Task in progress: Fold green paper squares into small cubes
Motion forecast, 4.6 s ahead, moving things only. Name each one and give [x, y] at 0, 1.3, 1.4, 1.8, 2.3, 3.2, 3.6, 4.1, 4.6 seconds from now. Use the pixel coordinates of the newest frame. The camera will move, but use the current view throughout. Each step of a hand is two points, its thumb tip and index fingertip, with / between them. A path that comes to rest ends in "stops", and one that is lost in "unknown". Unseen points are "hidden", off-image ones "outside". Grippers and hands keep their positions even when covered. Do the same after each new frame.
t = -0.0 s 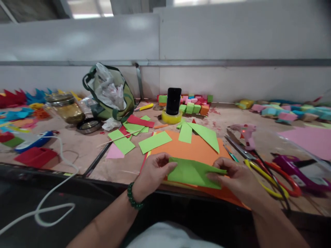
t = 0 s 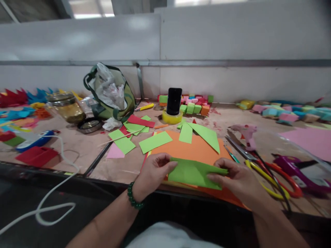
green paper square: [194, 172] [195, 176] [196, 177] [197, 175] [188, 169] [189, 167] [189, 167] [191, 170] [188, 169]
left hand: [180, 162]/[172, 168] [174, 166]/[172, 170] [174, 166]/[172, 170] [174, 163]/[172, 168] [170, 158]/[174, 154] [178, 180]/[184, 182] [181, 182]/[181, 186] [177, 181]/[184, 183] [160, 185]/[174, 180]
right hand: [207, 175]/[216, 175] [216, 169]/[217, 178] [216, 169]/[217, 178] [216, 165]/[215, 173] [200, 162]/[204, 171] [202, 174]/[187, 179] [194, 181]/[189, 188] [222, 186]/[209, 190] [214, 182]/[206, 189]

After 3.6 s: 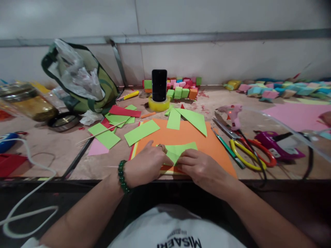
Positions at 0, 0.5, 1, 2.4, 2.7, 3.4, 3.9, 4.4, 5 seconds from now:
green paper square: [177, 153] [179, 156] [177, 156] [180, 158] [179, 160] [180, 155] [175, 150] stops
left hand: [169, 169]/[170, 173] [165, 169]/[172, 170] [148, 175]/[163, 168] [169, 173]/[174, 168] [162, 169]/[170, 166] [159, 167]/[165, 169] [156, 161]/[153, 167] [162, 169]/[174, 163] [163, 162]/[162, 143]
right hand: [182, 167]/[178, 173] [209, 167]/[197, 172] [201, 164]/[195, 171] [199, 164]/[191, 166] [202, 168]/[189, 167] [199, 161]/[191, 160] [194, 147]/[193, 135] [187, 163]/[180, 160] [210, 157]/[197, 151]

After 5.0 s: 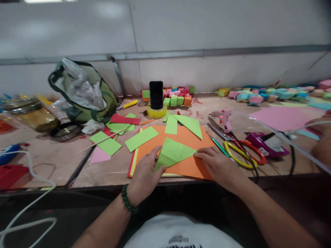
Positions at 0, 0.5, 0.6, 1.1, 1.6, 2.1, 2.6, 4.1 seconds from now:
green paper square: [174, 152] [176, 165] [177, 165] [174, 154] [174, 153] [175, 154] [175, 162] [178, 157]
left hand: [163, 165]/[161, 147] [169, 185]/[178, 171] [162, 181]/[174, 169] [160, 161]/[155, 142] [162, 170]/[172, 164] [161, 161]/[157, 142] [175, 183]/[181, 172] [155, 164]/[161, 156]
right hand: [206, 158]/[194, 154] [207, 169]/[193, 169] [205, 170]/[194, 169] [192, 155]/[193, 141] [190, 166]/[182, 165] [208, 164]/[195, 162] [195, 167]/[187, 171] [212, 168]/[198, 170]

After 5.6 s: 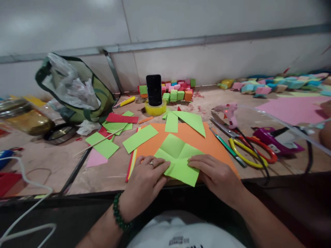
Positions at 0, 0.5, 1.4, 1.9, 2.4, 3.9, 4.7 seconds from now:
green paper square: [177, 159] [173, 150] [173, 151] [179, 162] [173, 154] stops
left hand: [167, 175]/[172, 165] [156, 159]/[156, 145] [158, 162]/[156, 147] [168, 170]/[176, 165] [172, 187]/[173, 175] [176, 189]/[177, 179] [180, 194]/[180, 180]
right hand: [201, 167]/[188, 165] [194, 150]/[192, 141] [219, 161]/[201, 157] [201, 167]/[187, 167] [188, 165]/[192, 170] [181, 167]/[186, 159] [199, 159]/[197, 157]

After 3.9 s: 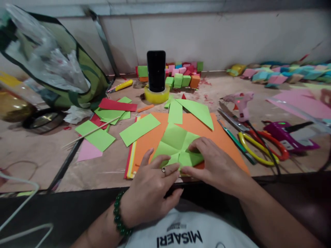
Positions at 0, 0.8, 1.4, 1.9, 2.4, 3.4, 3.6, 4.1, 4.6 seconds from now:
left hand: [182, 188]/[183, 177] [186, 194]/[186, 178] [182, 182]/[185, 175] [185, 171]/[181, 172] [167, 160]/[171, 164] [171, 167]/[176, 153] [169, 176]/[175, 166] [169, 183]/[175, 170] [166, 179]/[177, 170]
right hand: [186, 163]/[192, 154] [207, 155]/[205, 152] [217, 166]/[199, 154] [204, 168]/[199, 151] [210, 155]/[202, 155] [196, 173]/[189, 177] [195, 171]/[189, 174] [185, 156]/[190, 158] [184, 154]/[189, 157]

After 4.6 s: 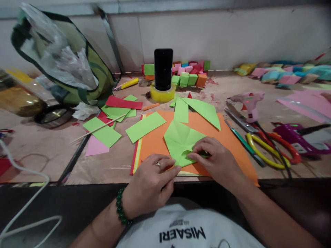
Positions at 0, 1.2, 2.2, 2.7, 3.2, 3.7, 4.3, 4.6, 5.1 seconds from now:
green paper square: [183, 143] [186, 145] [188, 142] [191, 143] [189, 144] [187, 144] stops
left hand: [172, 177]/[183, 168] [175, 178]/[180, 175] [191, 172]/[186, 169] [185, 164]/[184, 167] [180, 167]/[186, 165] [179, 175]/[185, 171] [179, 175]/[188, 166] stops
right hand: [190, 153]/[195, 156] [210, 153]/[207, 147] [218, 147]/[202, 136] [218, 146]/[205, 137] [203, 168]/[195, 168] [197, 153]/[200, 155] [191, 147]/[196, 149] [191, 147]/[196, 149] [187, 157]/[192, 141]

